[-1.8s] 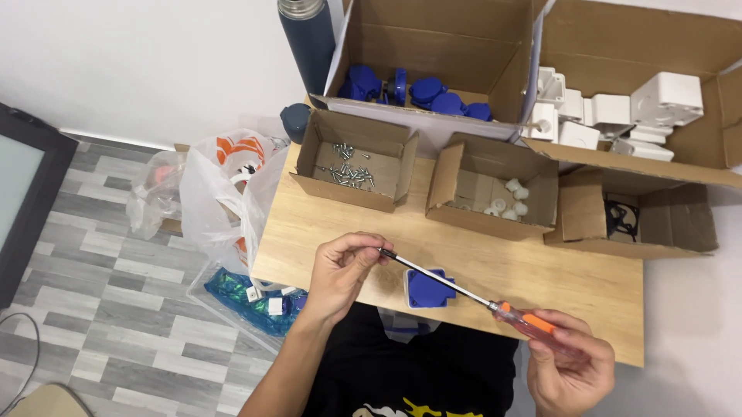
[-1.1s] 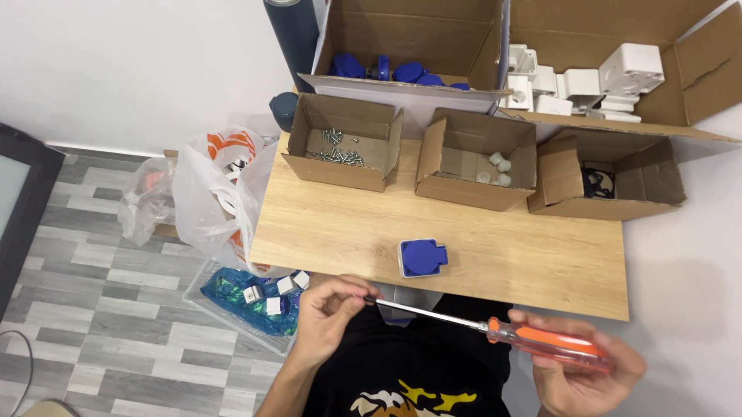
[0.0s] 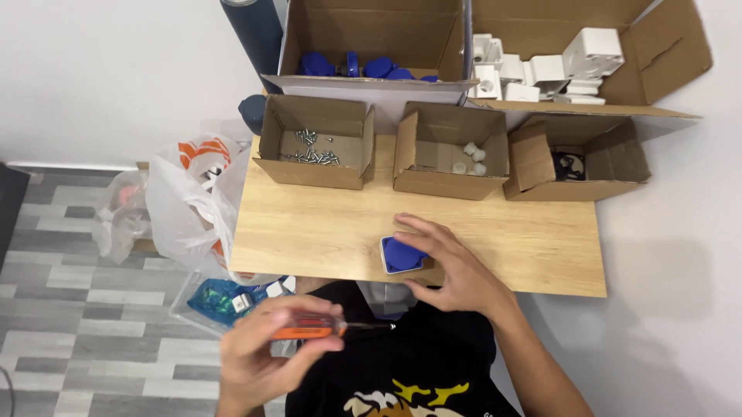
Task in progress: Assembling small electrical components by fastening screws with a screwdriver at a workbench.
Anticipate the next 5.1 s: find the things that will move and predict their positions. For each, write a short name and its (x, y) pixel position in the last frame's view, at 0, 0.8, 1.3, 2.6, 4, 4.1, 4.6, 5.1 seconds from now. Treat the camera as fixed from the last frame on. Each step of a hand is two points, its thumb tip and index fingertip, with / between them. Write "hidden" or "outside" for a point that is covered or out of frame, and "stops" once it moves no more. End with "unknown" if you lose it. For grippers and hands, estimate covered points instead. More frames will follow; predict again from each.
orange-handled screwdriver: (333, 328) (432, 185) (453, 195) hidden (518, 197) (518, 196) (515, 198) (498, 192)
white socket box with blue lid: (403, 254) (435, 219) (438, 214) (453, 204) (437, 210) (437, 210) (441, 211) (445, 215)
small silver screw: (392, 327) (469, 189) hidden hidden hidden hidden hidden hidden
left hand: (336, 350)/(288, 313) (434, 214)/(415, 147) (478, 216)/(479, 186) (502, 143)/(543, 195) (496, 176)/(561, 181) (500, 179)/(560, 186) (475, 189)/(562, 213) (523, 226)/(549, 182)
right hand: (402, 283)/(393, 234) (424, 236)/(434, 197) (428, 238)/(434, 197) (438, 203)/(424, 203) (441, 226)/(435, 201) (442, 230)/(439, 199) (443, 237)/(447, 196) (438, 242)/(442, 199)

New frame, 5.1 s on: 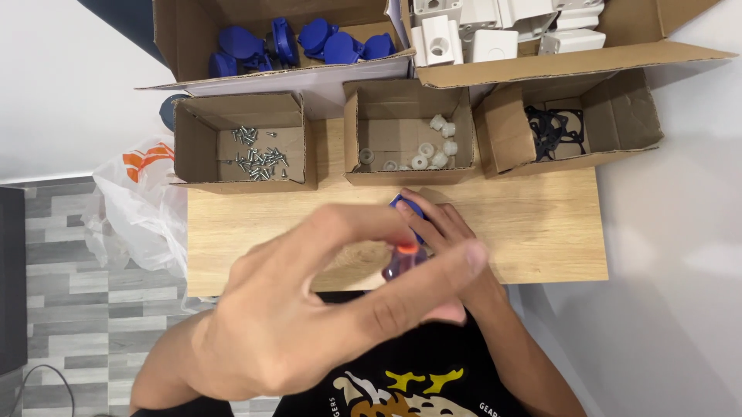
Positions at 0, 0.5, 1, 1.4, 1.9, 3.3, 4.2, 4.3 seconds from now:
orange-handled screwdriver: (406, 259) (427, 223) (412, 251) (414, 249) (409, 233) (421, 276) (435, 299) (433, 294)
white socket box with blue lid: (410, 215) (410, 214) (409, 213) (409, 205) (396, 223) hidden (399, 205) (399, 204)
left hand: (447, 298)/(467, 252) (363, 242)/(466, 269) (397, 252)/(468, 256) (443, 295)/(472, 258) (404, 271)/(466, 257) (368, 242)/(468, 239) (387, 254)/(473, 269) (390, 257)/(471, 269)
right hand: (403, 249)/(401, 201) (413, 232)/(403, 192) (406, 250)/(415, 195) (402, 242)/(415, 186) (401, 249)/(392, 224) (405, 250)/(403, 205) (411, 225)/(397, 186) (409, 225)/(395, 185)

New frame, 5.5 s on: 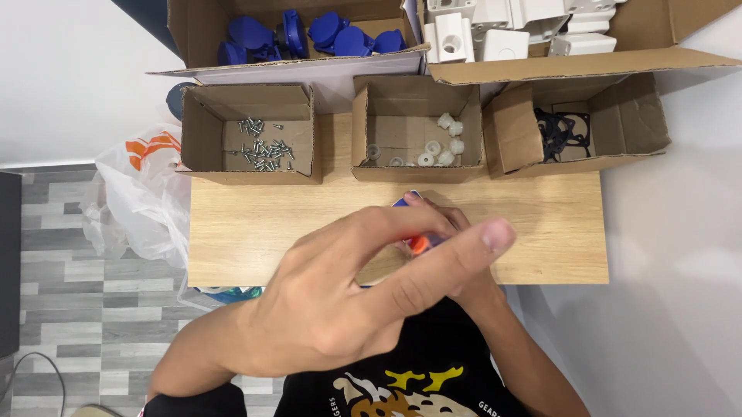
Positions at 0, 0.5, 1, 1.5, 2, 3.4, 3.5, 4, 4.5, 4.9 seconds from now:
orange-handled screwdriver: (421, 244) (440, 264) (449, 263) (436, 257) (425, 238) (442, 266) (436, 301) (103, 183) (209, 102) (157, 137)
white socket box with blue lid: (406, 205) (407, 201) (403, 212) (408, 207) (407, 228) (402, 206) (405, 214) stops
left hand: (414, 247)/(484, 236) (444, 283)/(497, 270) (387, 270)/(510, 288) (451, 270)/(500, 259) (417, 250)/(482, 260) (398, 259)/(501, 296) (400, 292)/(484, 302) (182, 171)/(125, 169) (231, 106)/(163, 64) (194, 129)/(15, 139)
right hand: (404, 184)/(403, 211) (423, 225)/(418, 195) (410, 230)/(407, 198) (428, 225)/(411, 197) (421, 217)/(407, 194) (441, 233)/(409, 194) (437, 254)/(404, 200) (396, 238)/(400, 214) stops

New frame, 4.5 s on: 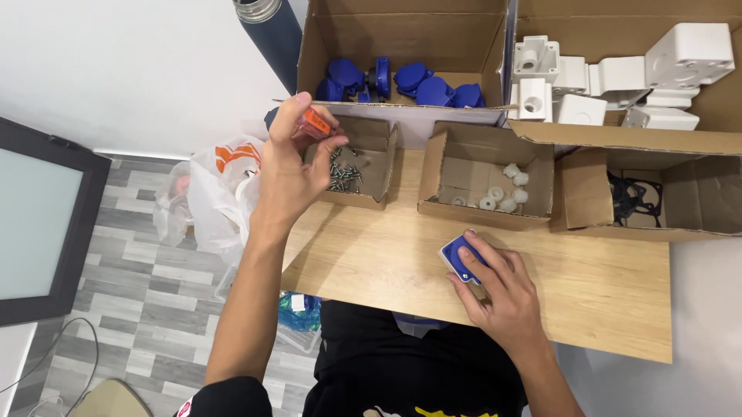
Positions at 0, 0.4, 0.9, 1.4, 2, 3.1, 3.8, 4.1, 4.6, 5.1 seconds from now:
orange-handled screwdriver: (323, 130) (295, 155) (311, 268) (330, 298) (331, 292) (344, 285) (352, 284) (353, 284) (355, 279) (311, 279)
small silver screw: hidden (382, 155) (430, 243) (439, 288) hidden (467, 313) (468, 314) (467, 313) (464, 316) (432, 302)
left hand: (334, 134)/(303, 98) (314, 152)/(220, 147) (323, 266)/(202, 283) (345, 300)/(247, 297) (338, 290)/(254, 270) (345, 285)/(268, 258) (357, 286)/(279, 254) (358, 285)/(279, 253) (351, 280)/(282, 245) (290, 275)/(202, 256)
right hand: (450, 273)/(462, 250) (451, 273)/(462, 249) (446, 286)/(471, 260) (438, 281)/(438, 275) (475, 298)/(476, 290) (474, 318)/(471, 313) (469, 318)/(473, 313) (467, 319)/(472, 315) (462, 320)/(466, 324) (441, 315)/(479, 273)

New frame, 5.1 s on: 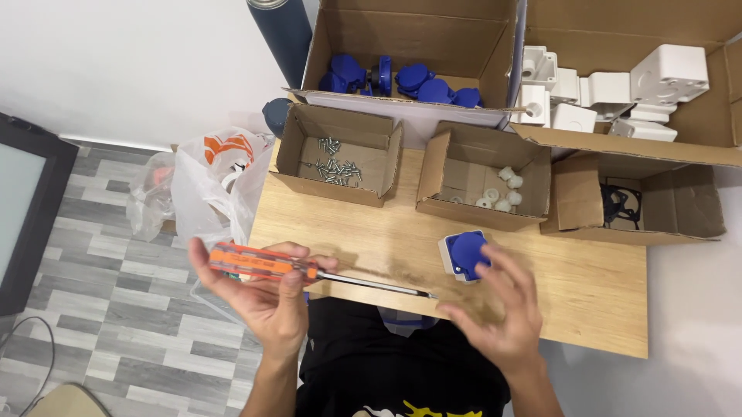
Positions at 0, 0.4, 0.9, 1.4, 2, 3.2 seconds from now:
orange-handled screwdriver: (313, 272) (302, 262) (411, 246) (472, 240) (483, 254) (473, 270)
white socket box with blue lid: (466, 255) (469, 257) (468, 259) (477, 269) hidden (473, 278)
small silver screw: (458, 270) (470, 278) (472, 276) (472, 279) hidden (468, 277)
small silver screw: (434, 297) (407, 271) hidden hidden hidden hidden
left hand: (292, 267)/(200, 245) (288, 259)/(188, 238) (432, 270)/(385, 205) (479, 265)/(482, 202) (527, 275)/(506, 226) (494, 258)/(534, 284)
right hand: (439, 310)/(479, 269) (449, 275)/(470, 245) (451, 277)/(466, 248) (456, 279)/(468, 245) (458, 280)/(462, 232) (452, 276)/(460, 232)

